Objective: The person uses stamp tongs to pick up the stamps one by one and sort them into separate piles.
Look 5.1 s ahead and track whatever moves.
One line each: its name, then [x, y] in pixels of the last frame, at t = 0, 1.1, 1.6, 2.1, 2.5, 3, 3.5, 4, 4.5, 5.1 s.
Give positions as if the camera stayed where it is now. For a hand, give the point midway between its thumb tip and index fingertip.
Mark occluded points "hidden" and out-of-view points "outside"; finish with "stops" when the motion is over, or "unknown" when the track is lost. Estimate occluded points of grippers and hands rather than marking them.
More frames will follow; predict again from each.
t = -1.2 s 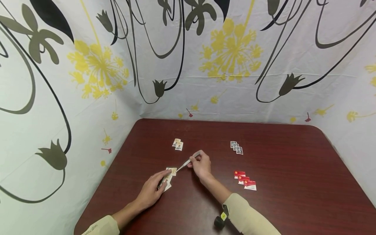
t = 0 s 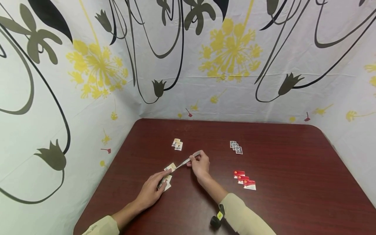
metal stamp tongs: [188, 161] [186, 159] [186, 157] [193, 147] [198, 144] [198, 142] [198, 140] [199, 140] [198, 146] [188, 164]
cream portrait stamp: [170, 168] [168, 167] [169, 165] [175, 154] [181, 151] stops
right hand: [194, 156] [192, 156] [193, 154] [199, 144] [204, 141] [205, 139] [204, 137] [206, 136] [204, 143] [194, 160]

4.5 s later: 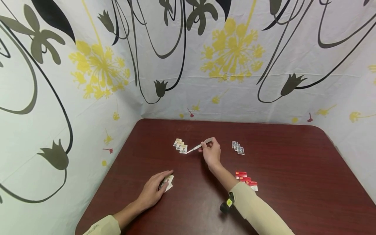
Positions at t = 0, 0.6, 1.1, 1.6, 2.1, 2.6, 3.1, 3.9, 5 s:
metal stamp tongs: [199, 146] [189, 165] [187, 165] [187, 165] [187, 165] [186, 166] [190, 166] [202, 150] [206, 147]
cream portrait stamp: [169, 180] [169, 180] [169, 180] [169, 180] [170, 180] [170, 180] [173, 179] [185, 158] [188, 152]
right hand: [205, 143] [196, 160] [192, 161] [193, 161] [193, 161] [192, 163] [195, 162] [209, 147] [213, 146]

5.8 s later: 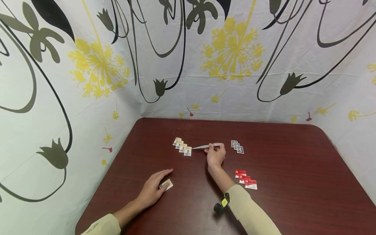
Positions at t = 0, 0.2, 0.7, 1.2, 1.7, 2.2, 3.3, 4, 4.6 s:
metal stamp tongs: [207, 146] [208, 147] [202, 157] [192, 170] [186, 172] [186, 173] [188, 166] [189, 170] [189, 170]
right hand: [214, 144] [215, 145] [210, 154] [200, 167] [193, 168] [192, 169] [194, 163] [196, 167] [195, 167]

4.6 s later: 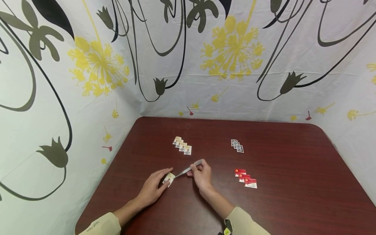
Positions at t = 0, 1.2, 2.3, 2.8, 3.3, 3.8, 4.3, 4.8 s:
metal stamp tongs: [189, 169] [189, 166] [204, 154] [207, 148] [208, 147] [209, 146] [211, 145] [215, 145]
cream portrait stamp: [169, 180] [171, 178] [186, 162] [189, 156] [190, 154] stops
right hand: [195, 166] [196, 163] [211, 151] [214, 146] [215, 144] [215, 143] [218, 142] [221, 144]

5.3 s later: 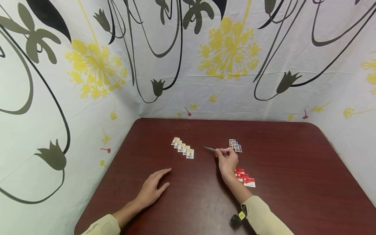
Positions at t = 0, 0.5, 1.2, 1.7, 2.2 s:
metal stamp tongs: [216, 151] [215, 156] [213, 158] stops
right hand: [222, 150] [220, 159] [218, 162] stops

